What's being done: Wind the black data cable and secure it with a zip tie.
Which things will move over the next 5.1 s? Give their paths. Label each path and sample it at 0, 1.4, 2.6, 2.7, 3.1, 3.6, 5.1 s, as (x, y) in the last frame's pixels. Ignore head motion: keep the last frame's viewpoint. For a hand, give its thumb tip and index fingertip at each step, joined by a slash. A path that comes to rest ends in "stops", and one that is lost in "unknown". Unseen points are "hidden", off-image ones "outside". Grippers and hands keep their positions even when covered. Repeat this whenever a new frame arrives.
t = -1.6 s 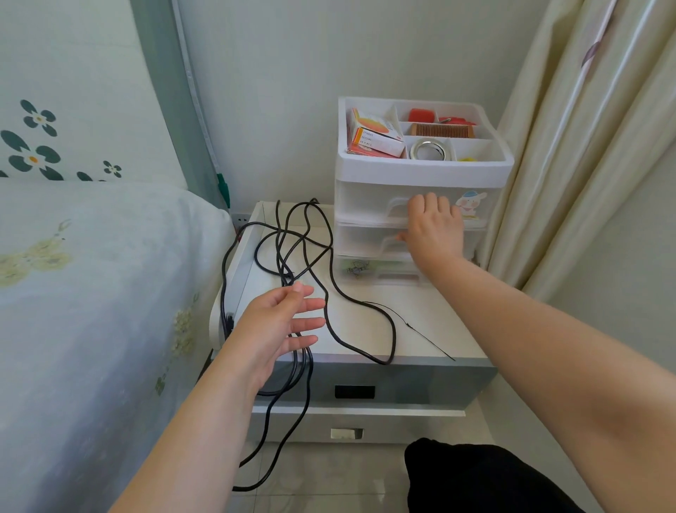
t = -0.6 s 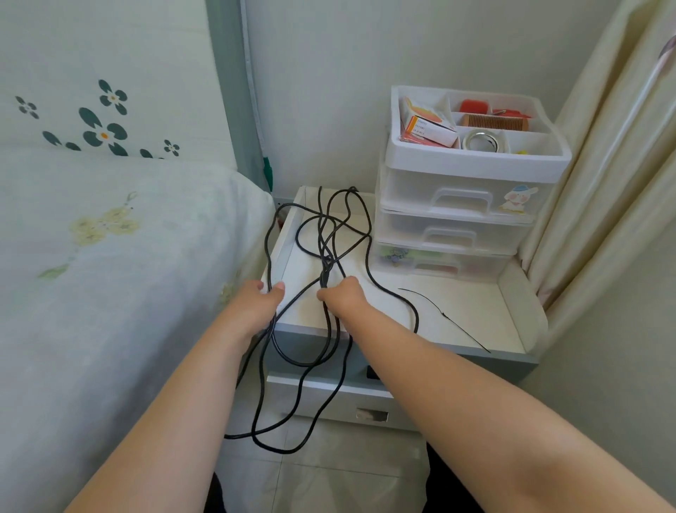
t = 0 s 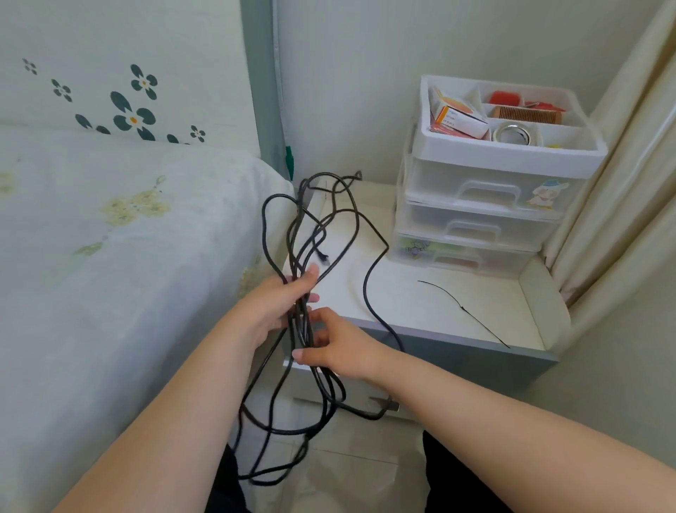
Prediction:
black data cable: (300, 312) (365, 365) (461, 386) (456, 369) (524, 379) hidden (456, 364)
left hand: (318, 264)/(314, 285) (305, 221)/(331, 238) (364, 284)/(362, 263) (358, 278)/(353, 270) (389, 294)/(358, 324) (364, 288)/(368, 290) (402, 284)/(390, 224)
right hand: (291, 350)/(301, 322) (434, 251)/(415, 261) (371, 349)/(372, 347) (380, 339)/(380, 345) (389, 286)/(408, 291) (440, 253)/(412, 300) (340, 403)/(320, 371)

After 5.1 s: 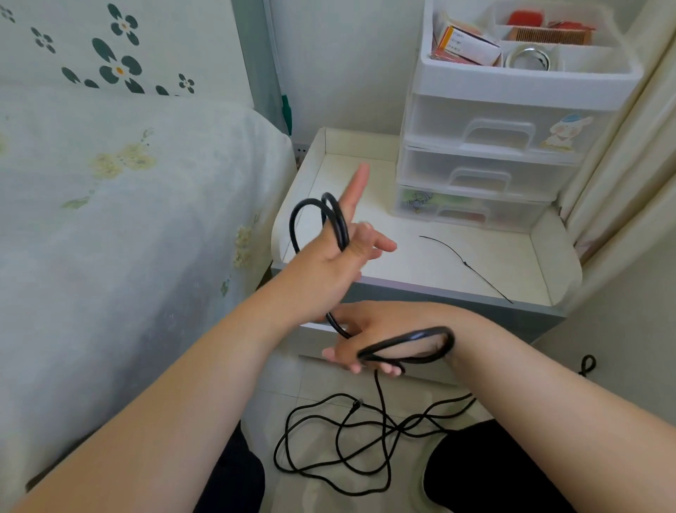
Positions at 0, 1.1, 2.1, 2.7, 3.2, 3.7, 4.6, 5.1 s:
black data cable: (336, 238) (368, 278) (345, 263) (354, 246) (291, 202) (260, 215) (335, 223) (342, 262)
left hand: (379, 222)/(369, 156) (355, 221)/(324, 272) (313, 210)/(294, 247) (305, 191)/(293, 224) (215, 153)/(231, 170) (216, 156)/(249, 183) (362, 255)/(338, 248) (333, 212)/(340, 281)
right hand: (322, 351)/(306, 321) (352, 223)/(337, 242) (439, 209)/(436, 233) (384, 194)/(346, 199) (350, 234)/(348, 272) (337, 256)/(346, 270) (339, 318)/(347, 336) (353, 253)/(375, 244)

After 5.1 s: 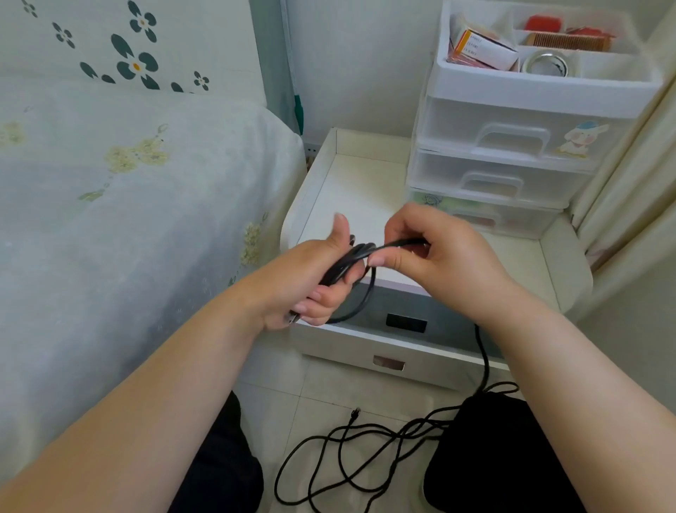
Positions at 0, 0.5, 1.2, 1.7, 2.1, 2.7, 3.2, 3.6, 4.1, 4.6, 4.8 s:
black data cable: (354, 262) (360, 281) (366, 256) (378, 266) (359, 240) (297, 249) (286, 184) (332, 204) (329, 206) (353, 250) (344, 244)
left hand: (347, 212)/(350, 281) (343, 210)/(328, 278) (317, 174)/(329, 238) (368, 203)/(428, 225) (326, 182)/(376, 182) (223, 184)/(247, 173) (302, 163)/(326, 162) (380, 233)/(352, 247) (376, 225)/(356, 240) (331, 191)/(329, 222) (315, 184)/(324, 217)
right hand: (365, 253)/(386, 245) (382, 238)/(382, 244) (430, 190)/(409, 241) (422, 194)/(394, 252) (368, 254)/(365, 243) (343, 302)/(342, 284) (346, 277)/(346, 287) (360, 282)/(358, 300) (357, 270)/(363, 273) (359, 208)/(331, 247) (370, 193)/(358, 212)

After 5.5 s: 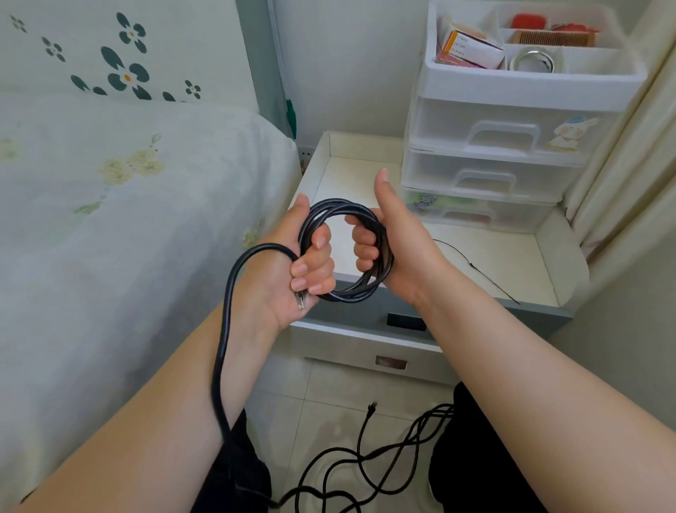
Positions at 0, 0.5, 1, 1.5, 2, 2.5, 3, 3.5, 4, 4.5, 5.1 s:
black data cable: (340, 254) (331, 243) (287, 253) (309, 223) (361, 267) (351, 263) (365, 260) (365, 278) (308, 233) (266, 229) (313, 228)
left hand: (306, 194)/(320, 245) (265, 177)/(302, 223) (290, 171)/(301, 226) (330, 209)/(308, 248) (326, 196)/(327, 244) (327, 197)/(312, 244) (322, 193)/(330, 253) (342, 213)/(323, 260) (260, 197)/(259, 211) (203, 192)/(230, 211) (295, 184)/(308, 233)
right hand: (376, 169)/(345, 222) (368, 217)/(343, 215) (259, 297)/(268, 293) (352, 259)/(350, 302) (378, 196)/(361, 233) (365, 223)/(366, 246) (398, 177)/(404, 243) (394, 194)/(415, 244) (343, 262)/(347, 295) (362, 311)/(358, 293) (355, 263)/(341, 263)

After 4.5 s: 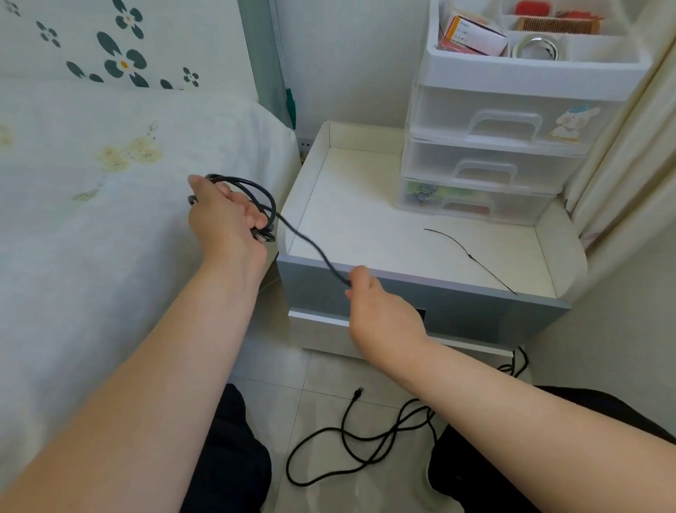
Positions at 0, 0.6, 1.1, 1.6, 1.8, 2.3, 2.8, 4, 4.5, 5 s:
black data cable: (264, 217) (312, 215) (366, 278) (358, 258) (349, 263) (352, 265) (298, 226) (321, 202) (358, 269) (360, 261)
left hand: (201, 178)/(228, 198) (293, 171)/(306, 220) (350, 206)/(353, 257) (344, 202)/(330, 235) (315, 184)/(314, 244) (315, 184)/(317, 249) (253, 208)/(252, 212) (348, 212)/(329, 237) (371, 217)/(343, 268) (343, 209)/(322, 243)
right hand: (360, 300)/(357, 282) (354, 251)/(340, 251) (349, 220)/(371, 225) (377, 209)/(335, 234) (352, 239)/(357, 248) (370, 202)/(374, 246) (367, 260)/(365, 270) (345, 265)/(338, 278) (366, 234)/(392, 241) (372, 238)/(361, 240)

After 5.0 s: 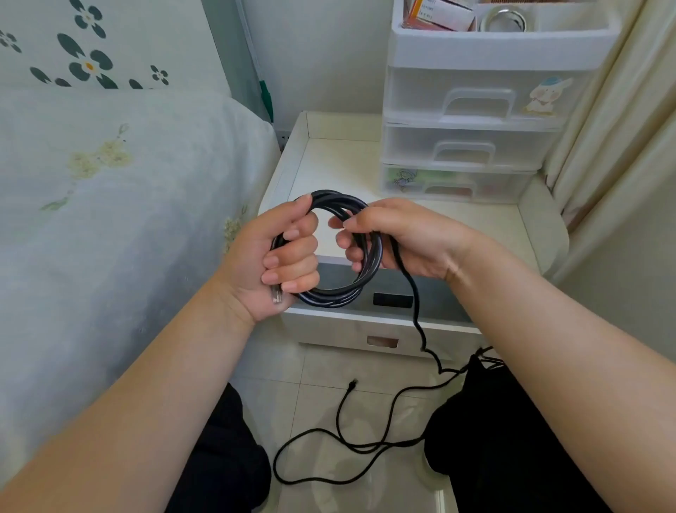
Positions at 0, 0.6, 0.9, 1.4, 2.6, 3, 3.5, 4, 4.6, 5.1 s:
black data cable: (333, 251) (337, 261) (345, 258) (308, 238) (300, 239) (337, 273) (374, 304) (340, 271) (258, 220) (238, 228)
left hand: (311, 199)/(291, 236) (307, 197)/(317, 253) (312, 194)/(330, 245) (262, 194)/(264, 219) (273, 186)/(294, 230) (328, 210)/(339, 277) (372, 251)/(343, 274) (323, 218)/(305, 249) (214, 193)/(197, 219) (195, 200)/(194, 218)
right hand: (344, 227)/(335, 230) (324, 227)/(331, 229) (341, 221)/(350, 228) (359, 219)/(385, 258) (318, 290)/(321, 288) (336, 260)/(351, 269) (343, 211)/(350, 223) (341, 229)/(326, 239) (323, 285)/(321, 288) (349, 256)/(310, 271)

